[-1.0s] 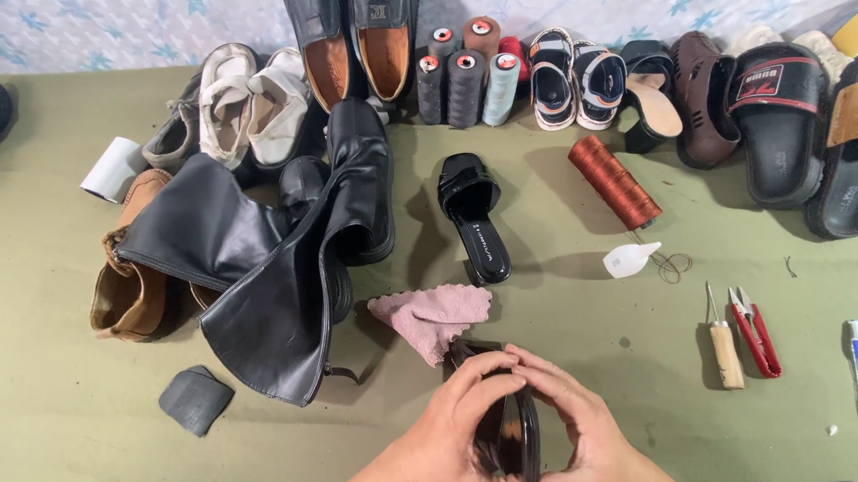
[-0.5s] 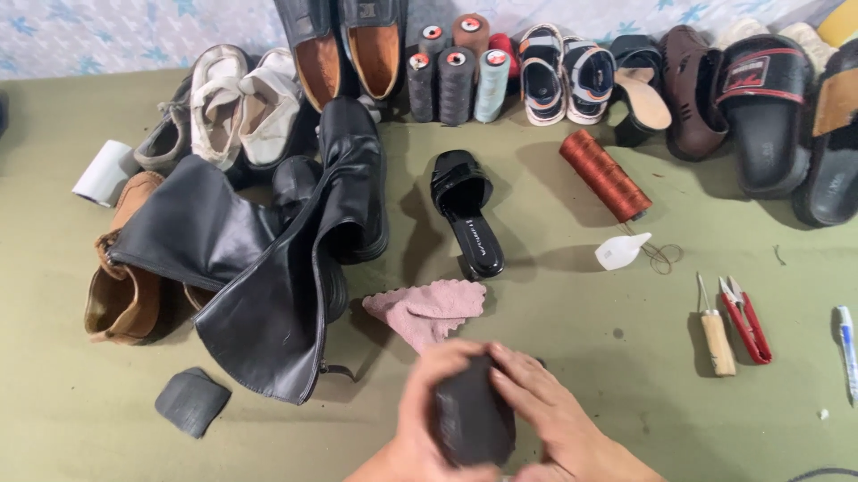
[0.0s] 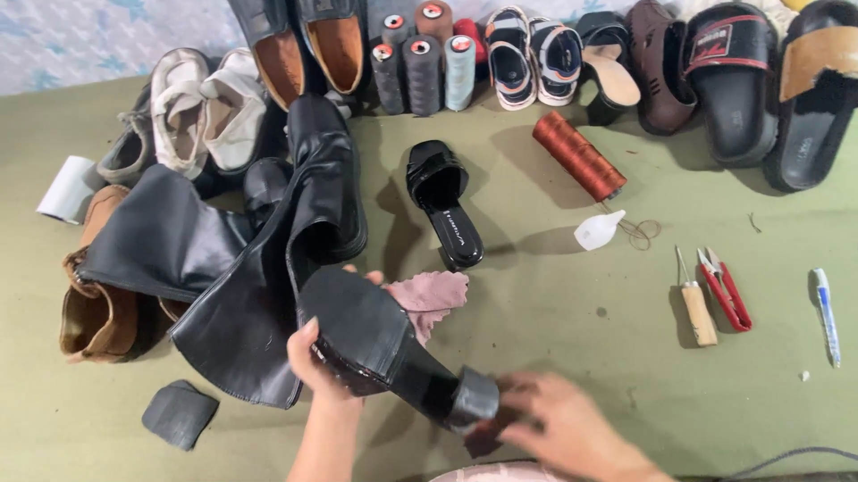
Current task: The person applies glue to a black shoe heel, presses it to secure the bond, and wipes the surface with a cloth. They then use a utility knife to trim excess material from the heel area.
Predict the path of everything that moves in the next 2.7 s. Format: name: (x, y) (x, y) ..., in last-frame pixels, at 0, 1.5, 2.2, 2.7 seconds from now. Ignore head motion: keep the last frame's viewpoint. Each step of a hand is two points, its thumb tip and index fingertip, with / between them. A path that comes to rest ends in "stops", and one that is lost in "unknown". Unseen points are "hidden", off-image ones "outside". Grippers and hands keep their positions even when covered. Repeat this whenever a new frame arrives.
black heeled slide sandal: (389, 351) (451, 374) (456, 368) (459, 365)
orange sponge block: (491, 431) (502, 363) (514, 360) (514, 360)
red thread snips: (724, 291) (724, 291) (710, 285) (735, 304)
left hand: (314, 324)/(350, 276) (451, 301)/(461, 283) (458, 358)/(446, 331) (413, 345)/(412, 324)
right hand: (502, 432)/(493, 400) (516, 374)/(502, 353) (713, 301)/(721, 285) (769, 297)/(773, 298)

